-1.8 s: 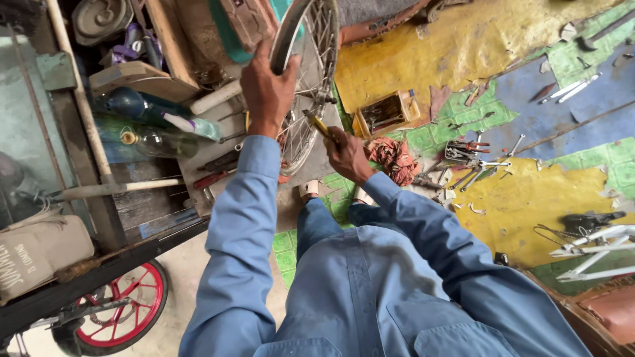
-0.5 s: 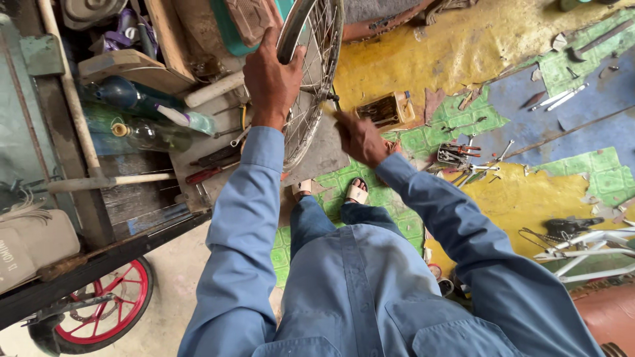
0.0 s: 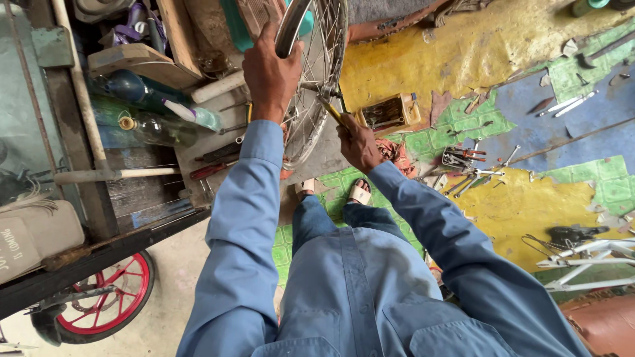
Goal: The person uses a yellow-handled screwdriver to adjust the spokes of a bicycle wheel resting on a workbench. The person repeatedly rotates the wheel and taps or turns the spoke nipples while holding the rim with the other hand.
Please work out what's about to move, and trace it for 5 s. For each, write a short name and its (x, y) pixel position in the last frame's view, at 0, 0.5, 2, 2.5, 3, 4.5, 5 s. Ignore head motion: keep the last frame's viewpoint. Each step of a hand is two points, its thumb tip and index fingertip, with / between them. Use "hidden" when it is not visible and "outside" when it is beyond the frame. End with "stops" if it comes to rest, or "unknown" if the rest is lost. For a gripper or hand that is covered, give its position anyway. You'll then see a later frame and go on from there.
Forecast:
yellow-handled tool: (336, 115) (330, 124) (321, 124) (294, 112) (297, 112) (305, 111) (306, 107)
left hand: (302, 41)/(280, 22) (305, 43)/(285, 27) (288, 36)/(278, 29) (289, 36)/(267, 28) (287, 37)/(268, 31) (309, 49)/(289, 32) (314, 52)/(295, 38)
right hand: (336, 128)/(333, 121) (336, 141)/(330, 130) (328, 134)/(323, 118) (301, 126)/(301, 112) (302, 130)/(302, 116) (318, 113)/(315, 109) (318, 111)/(316, 110)

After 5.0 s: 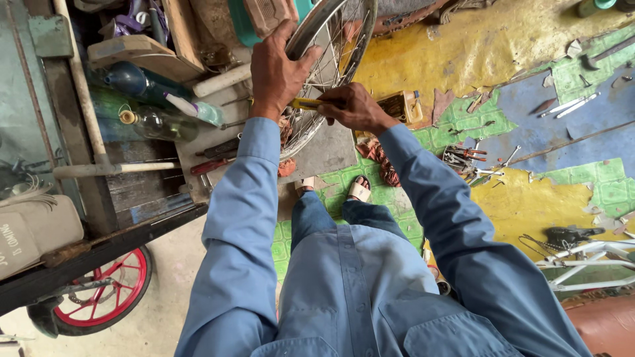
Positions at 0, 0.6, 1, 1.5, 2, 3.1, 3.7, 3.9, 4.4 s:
spoked bicycle wheel: (319, 73) (318, 74) (319, 73) (314, 78) (304, 78) (308, 84) (315, 86) (311, 86) (292, 86)
yellow-handled tool: (311, 104) (315, 105) (319, 98) (314, 106) (304, 102) (320, 109) (328, 122) (324, 114) (303, 108)
left hand: (321, 48)/(301, 33) (317, 45)/(299, 25) (317, 44)/(299, 31) (312, 29)/(286, 16) (292, 25)/(267, 20) (299, 40)/(277, 37) (316, 49)/(309, 55) (306, 44)/(306, 51) (265, 43)/(274, 57)
right hand: (322, 108)/(320, 108) (326, 107)/(325, 107) (332, 107)/(333, 108) (313, 126)/(314, 116) (310, 122)/(308, 111) (315, 127)/(315, 119) (324, 133)/(324, 130) (320, 121)/(320, 120) (302, 120)/(301, 120)

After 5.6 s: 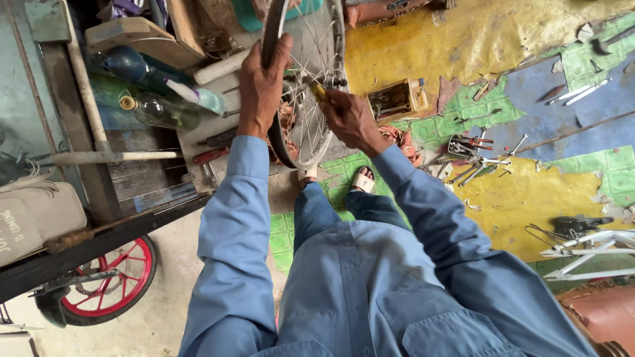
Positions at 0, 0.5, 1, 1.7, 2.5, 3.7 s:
spoked bicycle wheel: (303, 77) (337, 80) (340, 79) (339, 76) stops
yellow-handled tool: (319, 92) (329, 114) (329, 118) (338, 104) (331, 96) (365, 54)
left hand: (284, 44)/(284, 54) (343, 77)/(326, 79) (343, 71)/(328, 73) (323, 58)/(319, 57) (325, 52)/(325, 35) (330, 40)/(330, 33)
right hand: (320, 106)/(317, 108) (338, 126)/(335, 125) (337, 129)/(341, 129) (340, 111)/(334, 114) (328, 100)/(329, 104) (363, 69)/(360, 58)

